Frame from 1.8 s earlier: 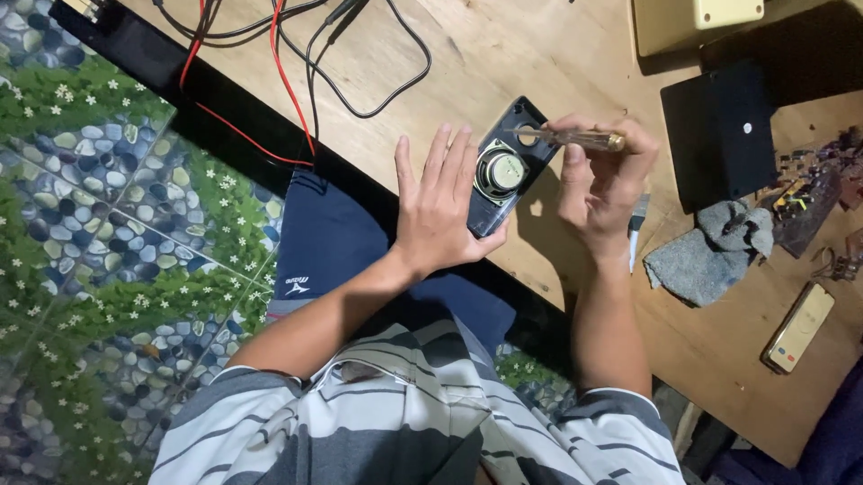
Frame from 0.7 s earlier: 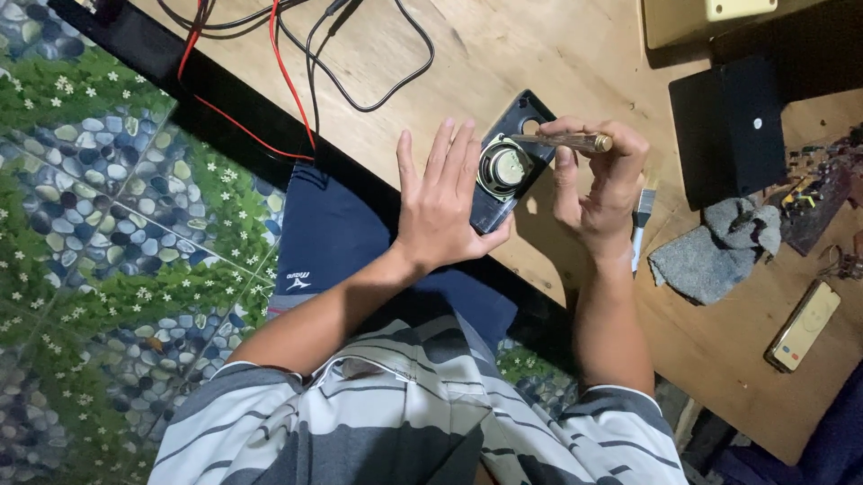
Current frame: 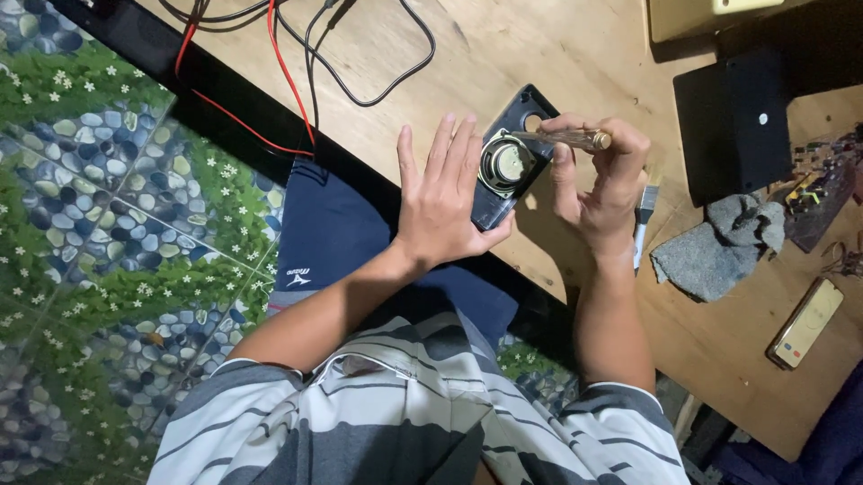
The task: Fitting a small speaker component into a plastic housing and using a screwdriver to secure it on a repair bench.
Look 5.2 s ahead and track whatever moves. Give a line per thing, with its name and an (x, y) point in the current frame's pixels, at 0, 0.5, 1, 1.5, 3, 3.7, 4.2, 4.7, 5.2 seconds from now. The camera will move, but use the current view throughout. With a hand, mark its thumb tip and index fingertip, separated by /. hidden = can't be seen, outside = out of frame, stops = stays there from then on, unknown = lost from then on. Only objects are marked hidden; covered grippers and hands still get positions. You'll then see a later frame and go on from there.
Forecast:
clear-handled screwdriver: (562, 136) (556, 140) (547, 137) (546, 138) (538, 138) (534, 135) (538, 134) stops
right hand: (556, 145)/(586, 122) (544, 144)/(576, 110) (540, 135)/(555, 110) (545, 137)/(560, 112) (534, 129)/(544, 126) (549, 138)/(542, 133) (548, 136)/(544, 129) (556, 136)/(548, 128) (557, 138)/(552, 132)

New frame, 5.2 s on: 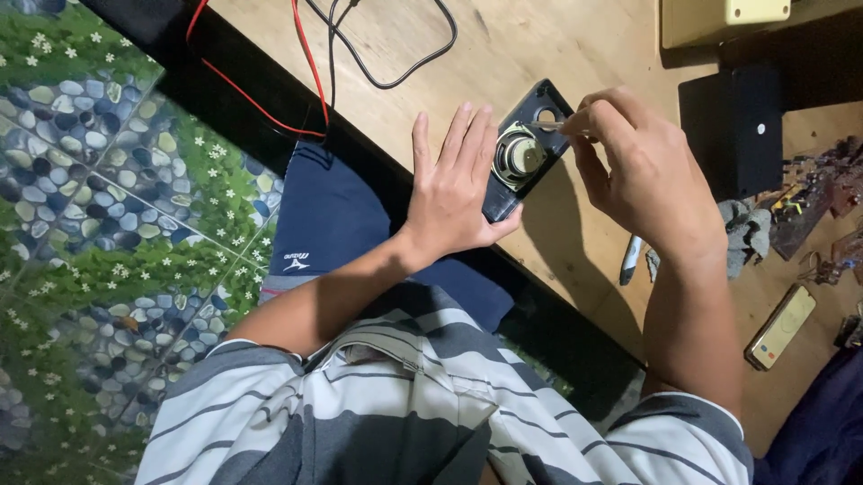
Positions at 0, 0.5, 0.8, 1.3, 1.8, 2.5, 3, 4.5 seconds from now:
clear-handled screwdriver: (564, 127) (564, 129) (565, 129) (568, 129) (571, 132) (573, 131) stops
left hand: (521, 205)/(490, 119) (515, 210)/(505, 122) (514, 208)/(510, 120) stops
right hand: (579, 136)/(576, 130) (580, 140)/(578, 131) (582, 143)/(580, 133) (580, 139)/(583, 131) (585, 141)/(584, 135) (584, 139)/(589, 131) (590, 135)/(590, 125) (588, 140)/(594, 132)

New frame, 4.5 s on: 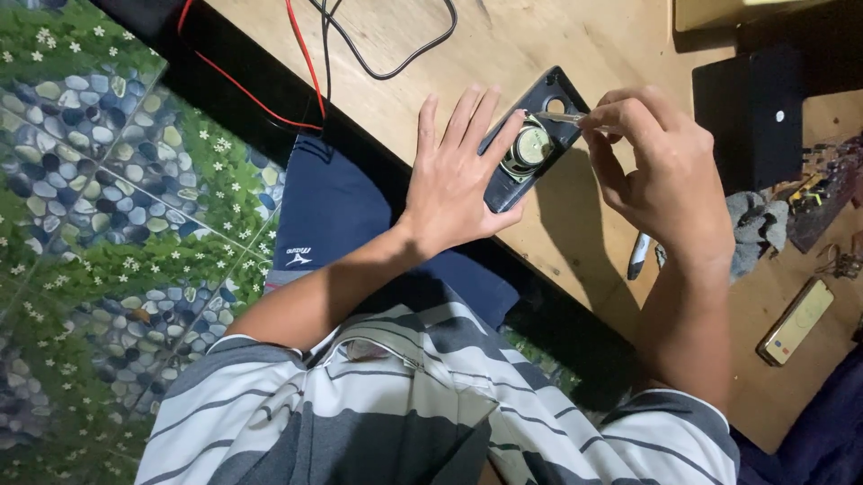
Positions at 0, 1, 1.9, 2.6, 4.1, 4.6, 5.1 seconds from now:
clear-handled screwdriver: (583, 121) (581, 120) (580, 121) (580, 121) (602, 124) stops
left hand: (520, 194)/(517, 107) (519, 195)/(517, 108) (519, 199)/(516, 104) (517, 201)/(516, 104) (514, 210)/(515, 102) stops
right hand: (592, 132)/(598, 122) (592, 130)/(594, 118) (594, 133)/(594, 121) (591, 134)/(591, 119) (606, 125)/(620, 114) (604, 123)/(617, 121) (609, 122)/(619, 124)

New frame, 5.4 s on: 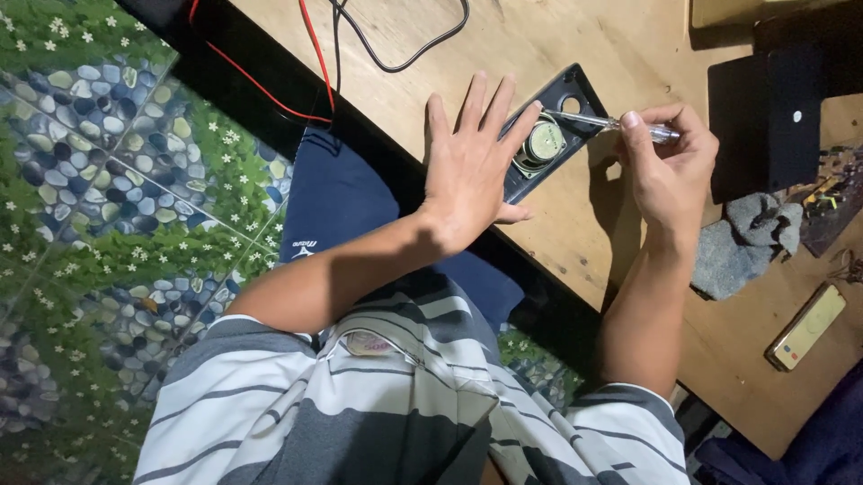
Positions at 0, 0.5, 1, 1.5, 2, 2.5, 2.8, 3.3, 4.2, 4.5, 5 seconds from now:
clear-handled screwdriver: (615, 125) (614, 122) (613, 122) (615, 120) (630, 116) (629, 119) (671, 128) (587, 111) (580, 98) stops
right hand: (626, 118)/(634, 124) (627, 114)/(636, 122) (624, 120)/(634, 118) (619, 121)/(634, 116) (634, 117)/(653, 115) (628, 119)/(647, 113) (691, 109)/(692, 112) (575, 125)/(562, 105) (569, 115)/(563, 105) (569, 115)/(556, 101) (564, 113)/(552, 99)

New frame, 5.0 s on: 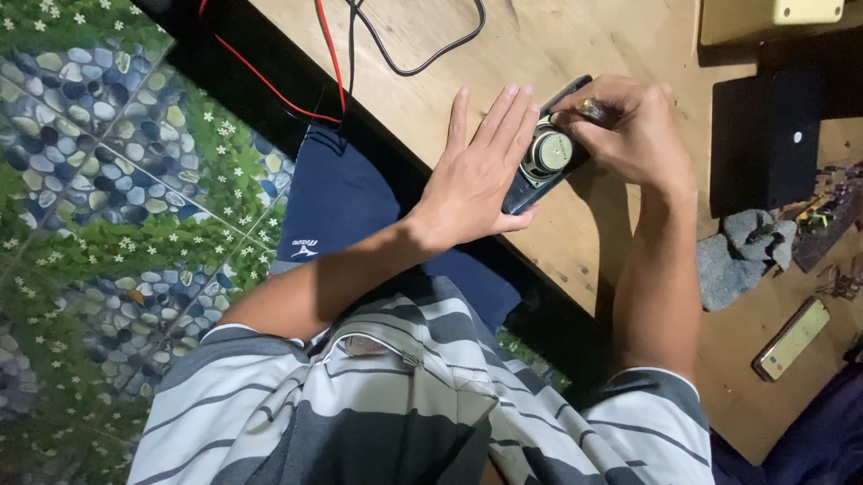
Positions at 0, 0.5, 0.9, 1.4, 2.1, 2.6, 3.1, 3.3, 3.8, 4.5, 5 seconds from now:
clear-handled screwdriver: (587, 109) (585, 92) (585, 92) (593, 88) (598, 94) (683, 98) (642, 124) (639, 124) (700, 111) (648, 111) (627, 112)
right hand: (570, 123)/(559, 108) (560, 118)/(561, 102) (561, 121)/(558, 111) (564, 121)/(562, 113) (574, 121)/(566, 111) (665, 88)/(655, 83) (645, 102)/(704, 59) (640, 101)/(697, 60) (729, 85)/(771, 63) (636, 91)/(717, 59) (608, 101)/(691, 54)

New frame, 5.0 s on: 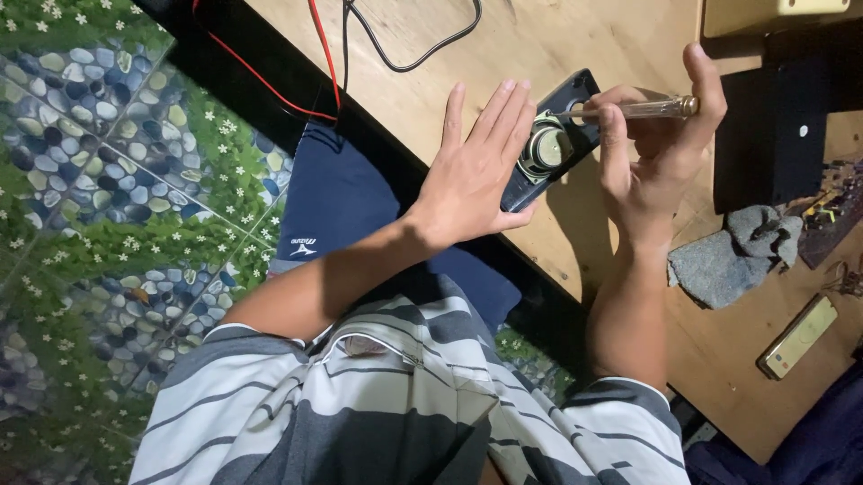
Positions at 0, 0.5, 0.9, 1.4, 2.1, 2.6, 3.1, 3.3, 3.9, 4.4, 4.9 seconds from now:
clear-handled screwdriver: (628, 110) (624, 108) (620, 108) (621, 106) (618, 107) (615, 105) (604, 96) (601, 94) (601, 97) stops
right hand: (609, 99)/(694, 51) (607, 98)/(686, 51) (601, 95)/(680, 51) (604, 94)/(681, 48) (599, 95)/(676, 51) (596, 93)/(671, 46) (599, 87)/(644, 21) (620, 83)/(619, 24) (602, 73)/(619, 34) (596, 70)/(625, 24) (586, 80)/(615, 42)

